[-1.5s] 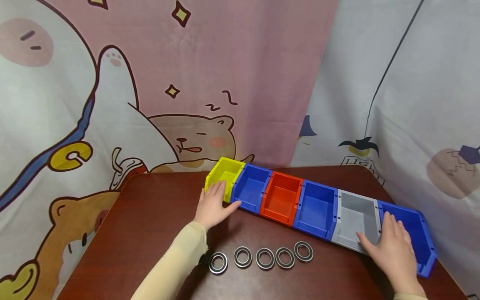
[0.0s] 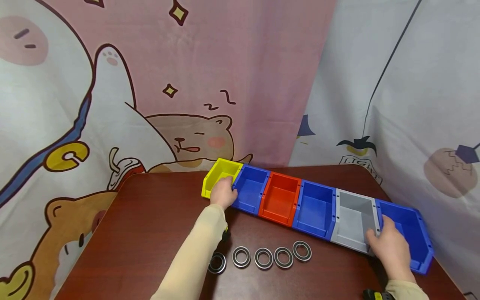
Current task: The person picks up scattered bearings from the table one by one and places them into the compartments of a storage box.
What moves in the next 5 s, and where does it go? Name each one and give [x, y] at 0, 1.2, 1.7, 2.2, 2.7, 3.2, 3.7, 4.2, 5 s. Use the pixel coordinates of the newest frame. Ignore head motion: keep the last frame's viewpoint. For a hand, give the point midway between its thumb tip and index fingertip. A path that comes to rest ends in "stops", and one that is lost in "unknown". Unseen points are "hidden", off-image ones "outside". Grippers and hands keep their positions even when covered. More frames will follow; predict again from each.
multicolored storage box with six compartments: [300, 207] [263, 199] [250, 205] [248, 208] stops
left hand: [237, 185] [189, 193] [178, 205] [178, 210] stops
right hand: [384, 225] [341, 203] [324, 202] [321, 203] [319, 201] [319, 204] [328, 209] [314, 225] [296, 254]

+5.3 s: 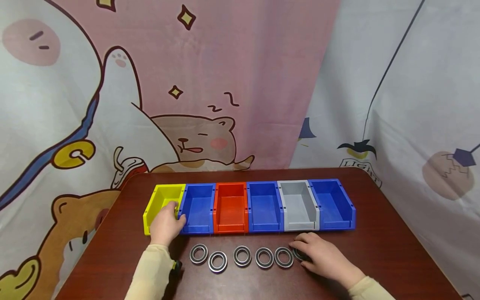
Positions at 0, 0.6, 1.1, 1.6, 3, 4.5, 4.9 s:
metal ring bearing: [301, 252] [307, 253] [329, 242] [340, 215] [327, 206] stops
right hand: [298, 255] [303, 255] [325, 242] [335, 215] [324, 207] [327, 201] [322, 204]

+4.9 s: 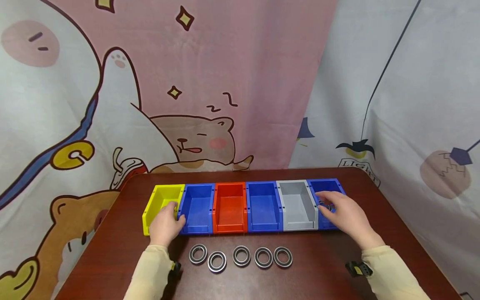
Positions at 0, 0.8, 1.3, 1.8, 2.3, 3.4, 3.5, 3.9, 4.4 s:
metal ring bearing: [283, 257] [283, 257] [283, 257] [283, 257] [283, 257] [294, 246] [297, 243] [302, 223] [300, 207]
right hand: [321, 203] [294, 231] [284, 249] [280, 260] [280, 262] [292, 246] [294, 243] [299, 224] [298, 208]

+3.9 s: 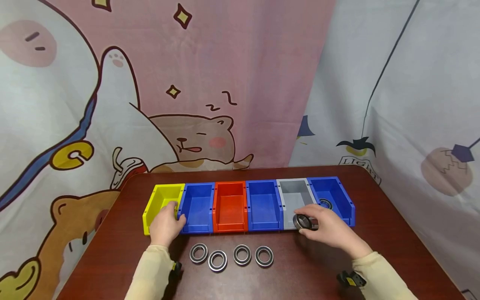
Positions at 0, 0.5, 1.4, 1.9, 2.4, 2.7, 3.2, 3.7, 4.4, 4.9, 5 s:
metal ring bearing: [303, 222] [301, 206] [294, 205] stops
right hand: [300, 223] [298, 206] [293, 205] [291, 206] [291, 208] [290, 208] [291, 205] [296, 205] [288, 217] [275, 235] [272, 239]

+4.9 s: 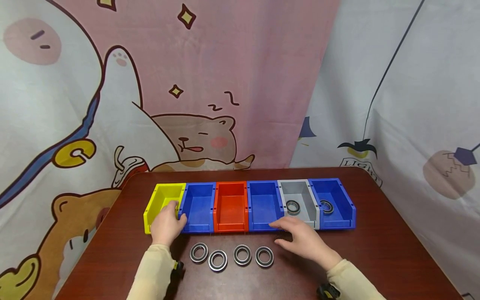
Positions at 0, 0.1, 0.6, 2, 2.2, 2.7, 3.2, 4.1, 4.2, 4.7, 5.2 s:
metal ring bearing: [264, 257] [264, 257] [264, 257] [265, 257] [266, 253] [270, 230] [267, 209] [262, 209] stops
right hand: [276, 235] [273, 240] [264, 258] [262, 260] [263, 256] [265, 232] [264, 212] stops

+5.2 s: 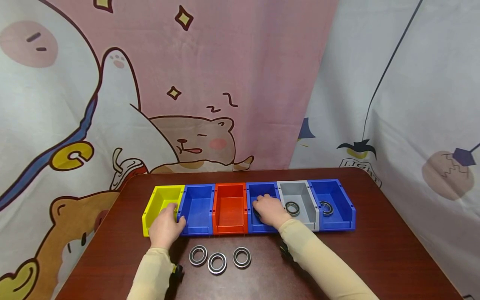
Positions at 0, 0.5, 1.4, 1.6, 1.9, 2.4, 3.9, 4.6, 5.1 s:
left hand: [181, 213] [181, 213] [181, 213] [181, 213] [181, 213] [181, 213] [180, 213] [179, 215] [190, 224]
right hand: [260, 211] [258, 211] [282, 203] [297, 199] [320, 195] [343, 192] [352, 200] stops

